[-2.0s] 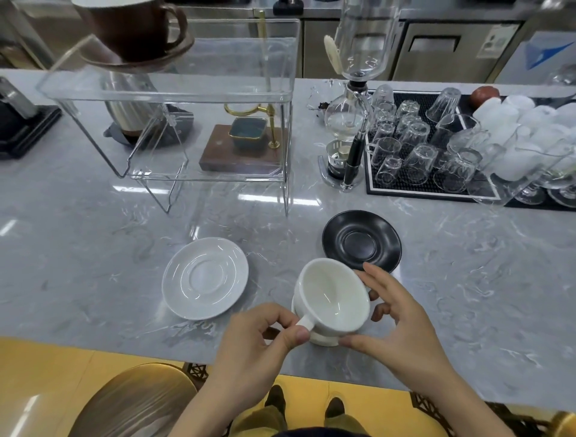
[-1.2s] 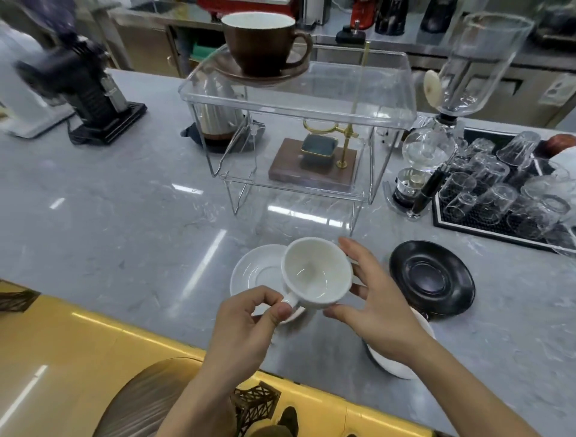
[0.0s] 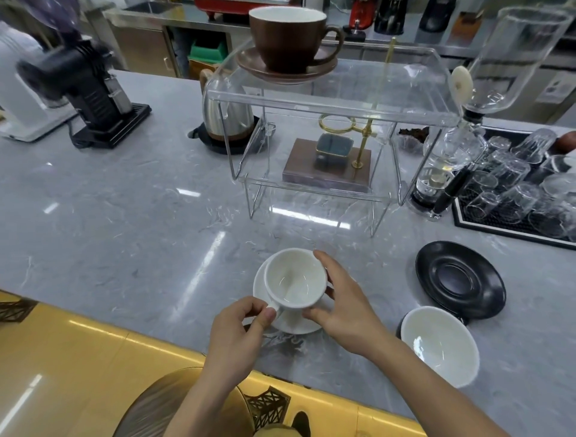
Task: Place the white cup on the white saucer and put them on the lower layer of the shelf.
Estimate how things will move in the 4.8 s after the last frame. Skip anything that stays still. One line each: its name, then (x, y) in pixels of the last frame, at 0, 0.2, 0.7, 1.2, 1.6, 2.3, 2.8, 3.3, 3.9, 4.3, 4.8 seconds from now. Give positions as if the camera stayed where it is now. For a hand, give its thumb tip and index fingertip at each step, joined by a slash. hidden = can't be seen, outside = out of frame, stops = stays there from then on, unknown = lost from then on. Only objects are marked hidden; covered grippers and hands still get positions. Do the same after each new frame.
white cup: (295, 279) (295, 279) (296, 280) (296, 280) (296, 280) (298, 278) (304, 235) (315, 169) (320, 150) (326, 134) (329, 134)
white saucer: (292, 300) (292, 300) (292, 300) (292, 300) (298, 298) (298, 298) (303, 262) (312, 200) (320, 175) (325, 160) (325, 160)
left hand: (272, 307)/(274, 319) (272, 309)/(274, 319) (267, 306)/(270, 307) (258, 286)/(258, 289) (263, 276)/(266, 287) (266, 276)/(269, 285) (265, 230)/(268, 241) (275, 159)/(268, 190) (289, 127)/(287, 164) (297, 110)/(293, 155) (303, 112)/(293, 122)
right hand: (300, 310)/(309, 251) (298, 311)/(309, 251) (304, 310)/(317, 254) (340, 288)/(340, 275) (329, 273)/(328, 286) (327, 274)/(327, 278) (339, 232)/(338, 239) (350, 163)/(347, 186) (350, 133)/(354, 164) (351, 127)/(370, 152) (355, 116)/(351, 125)

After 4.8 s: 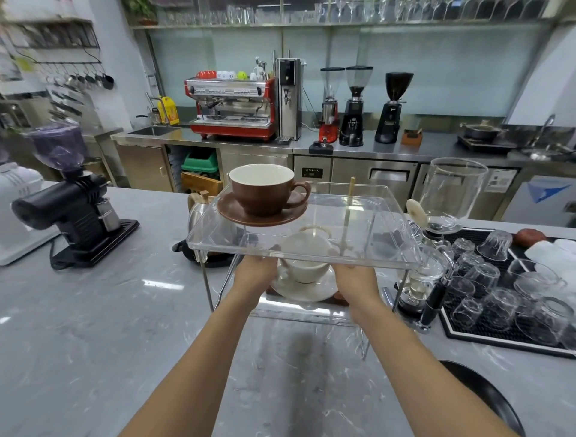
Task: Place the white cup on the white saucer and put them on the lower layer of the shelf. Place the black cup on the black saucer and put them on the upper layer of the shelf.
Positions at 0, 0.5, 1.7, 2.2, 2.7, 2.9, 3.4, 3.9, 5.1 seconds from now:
black cup with white interior: outside outside outside outside outside outside outside outside (483, 399)
left hand: (280, 242)/(272, 245) (278, 243)/(278, 263) (372, 417)/(382, 414) outside outside outside outside outside/(451, 432) (463, 432)/(469, 368)
right hand: (327, 246)/(326, 251) (330, 250)/(329, 261) (463, 417)/(456, 402) outside outside outside outside outside/(519, 425) (526, 408)/(518, 396)

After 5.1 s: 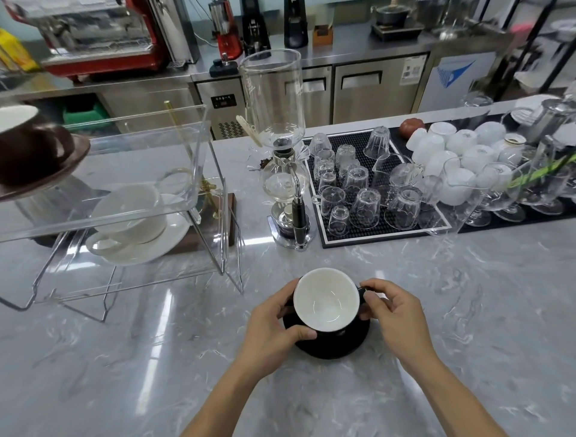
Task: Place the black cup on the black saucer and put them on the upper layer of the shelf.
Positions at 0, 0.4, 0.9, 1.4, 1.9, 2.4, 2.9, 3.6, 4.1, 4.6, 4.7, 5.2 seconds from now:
black cup with white interior: (326, 302) (326, 302) (326, 302) (325, 302) (326, 301) (326, 302) (324, 300) (319, 297) (308, 293) (240, 240) (218, 224) (115, 131)
black saucer: (326, 324) (326, 324) (326, 324) (326, 324) (326, 322) (326, 323) (325, 321) (319, 331) (308, 340) (235, 315) (213, 300) (110, 194)
left hand: (311, 334)/(310, 280) (310, 332)/(310, 279) (315, 331)/(305, 280) (302, 314)/(296, 291) (301, 311)/(284, 303) (298, 313)/(295, 312) (295, 310)/(290, 309) (282, 309)/(275, 308) (261, 301)/(250, 303) (168, 249)/(174, 263) (139, 232)/(156, 249) (31, 139)/(76, 181)
right hand: (367, 295)/(359, 289) (366, 296)/(359, 290) (365, 300)/(363, 288) (358, 304)/(366, 285) (354, 305)/(356, 297) (354, 305)/(351, 301) (352, 302)/(349, 302) (356, 298)/(351, 298) (352, 289)/(347, 301) (305, 229)/(305, 256) (286, 209)/(292, 239) (178, 101)/(206, 149)

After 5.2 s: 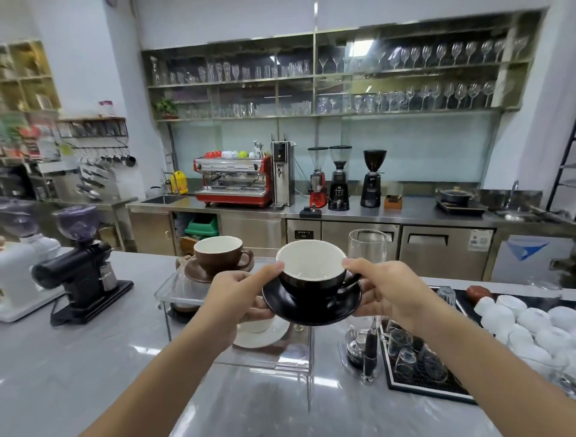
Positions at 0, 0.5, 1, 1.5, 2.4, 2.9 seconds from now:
black cup with white interior: (311, 269) (286, 250) (282, 256) (280, 259) stops
black saucer: (311, 296) (287, 271) (283, 274) (281, 278) stops
left hand: (281, 267)/(278, 285) (264, 248)/(254, 263) (263, 256)/(249, 270) (262, 262)/(248, 271) (261, 259)/(244, 271) (253, 258)/(244, 272)
right hand: (341, 264)/(341, 284) (309, 242)/(319, 254) (303, 245)/(314, 259) (300, 252)/(318, 254) (300, 252)/(316, 256) (298, 249)/(312, 258)

